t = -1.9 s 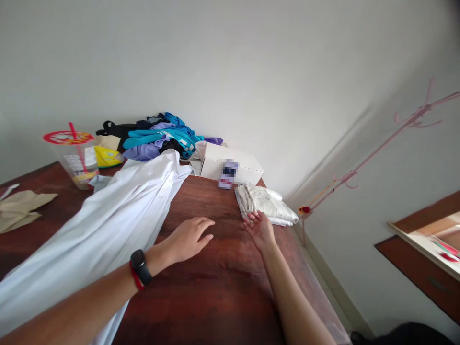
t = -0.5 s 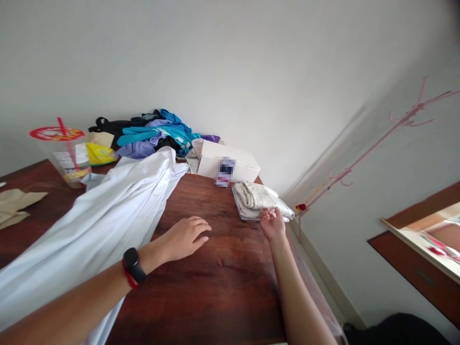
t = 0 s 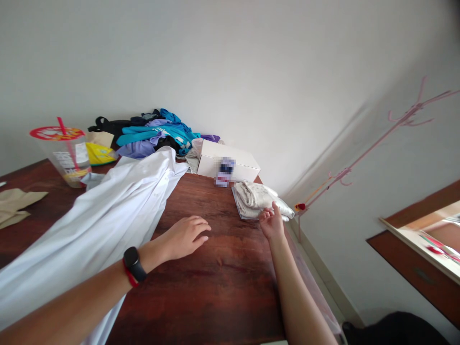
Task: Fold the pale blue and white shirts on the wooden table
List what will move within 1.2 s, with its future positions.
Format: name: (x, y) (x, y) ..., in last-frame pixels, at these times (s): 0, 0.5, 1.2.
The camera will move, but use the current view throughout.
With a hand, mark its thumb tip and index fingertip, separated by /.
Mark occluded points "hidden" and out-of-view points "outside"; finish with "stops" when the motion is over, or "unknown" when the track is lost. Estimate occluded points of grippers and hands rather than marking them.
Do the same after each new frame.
cream cartoon-print pajama shirt: (262, 196) (260, 198) (213, 235)
left hand: (207, 236)/(212, 231) (209, 239)/(215, 233) (203, 219)/(207, 217)
right hand: (273, 202)/(272, 209) (265, 201)/(267, 203) (241, 222)/(230, 217)

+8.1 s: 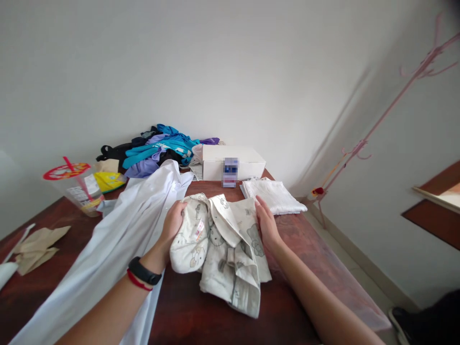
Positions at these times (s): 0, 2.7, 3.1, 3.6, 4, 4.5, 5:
cream cartoon-print pajama shirt: (219, 247) (219, 228) (219, 221) (220, 221) (220, 222) (222, 226) (223, 231)

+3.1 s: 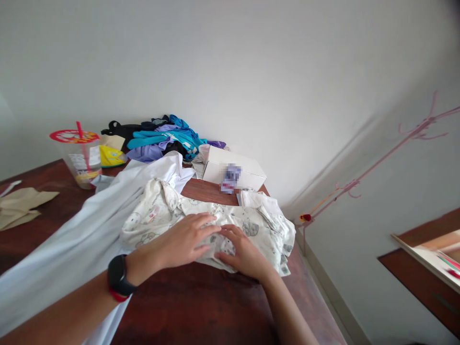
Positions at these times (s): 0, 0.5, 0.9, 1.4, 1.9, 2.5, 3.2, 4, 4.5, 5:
cream cartoon-print pajama shirt: (214, 222) (213, 223) (214, 225) (216, 228) (216, 233) (215, 234) (217, 235) (216, 237) (215, 234) (220, 233)
left hand: (206, 241)/(220, 226) (203, 250)/(212, 240) (207, 242)/(212, 232) (214, 247)/(213, 219) (207, 239)/(199, 245) (205, 238)/(200, 241) (198, 247)/(215, 243) (203, 237)/(211, 234) (202, 224)/(213, 222) (201, 229)/(208, 205)
right hand: (219, 254)/(216, 232) (217, 258)/(213, 233) (219, 250)/(218, 251) (242, 223)/(243, 227) (236, 226)/(234, 237) (226, 248)/(226, 235) (226, 255)/(224, 245) (232, 235)/(233, 239) (217, 260)/(216, 229) (252, 232)/(244, 220)

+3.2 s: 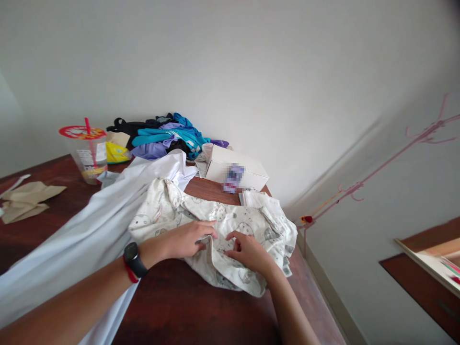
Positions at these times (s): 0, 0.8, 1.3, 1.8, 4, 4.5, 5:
cream cartoon-print pajama shirt: (219, 233) (218, 235) (217, 232) (223, 232) (122, 177) (142, 209) hidden
left hand: (201, 244)/(217, 241) (205, 235)/(213, 232) (205, 222)/(216, 221) (203, 226)/(211, 204) unknown
right hand: (227, 253)/(226, 244) (234, 233)/(236, 237) (219, 257)/(219, 227) (255, 231)/(247, 219) outside/(164, 298) (197, 338)/(168, 310) (202, 328)/(171, 307)

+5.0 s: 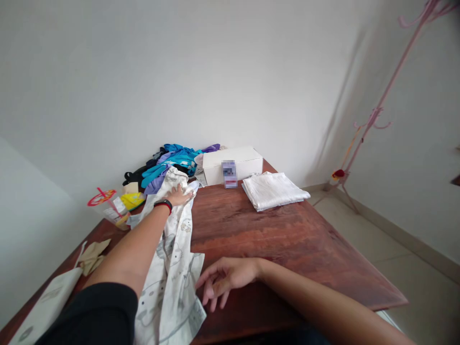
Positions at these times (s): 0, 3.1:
right hand: (211, 301)/(195, 295) (199, 262)/(207, 269)

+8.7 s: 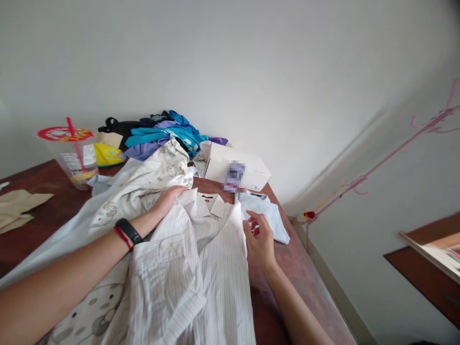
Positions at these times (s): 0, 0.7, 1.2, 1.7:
white pinstriped collared shirt: (198, 273) (196, 272) (207, 274) (213, 274)
right hand: (245, 223)/(244, 215) (221, 241)/(226, 250) (276, 210)/(281, 225) (276, 210)/(272, 216)

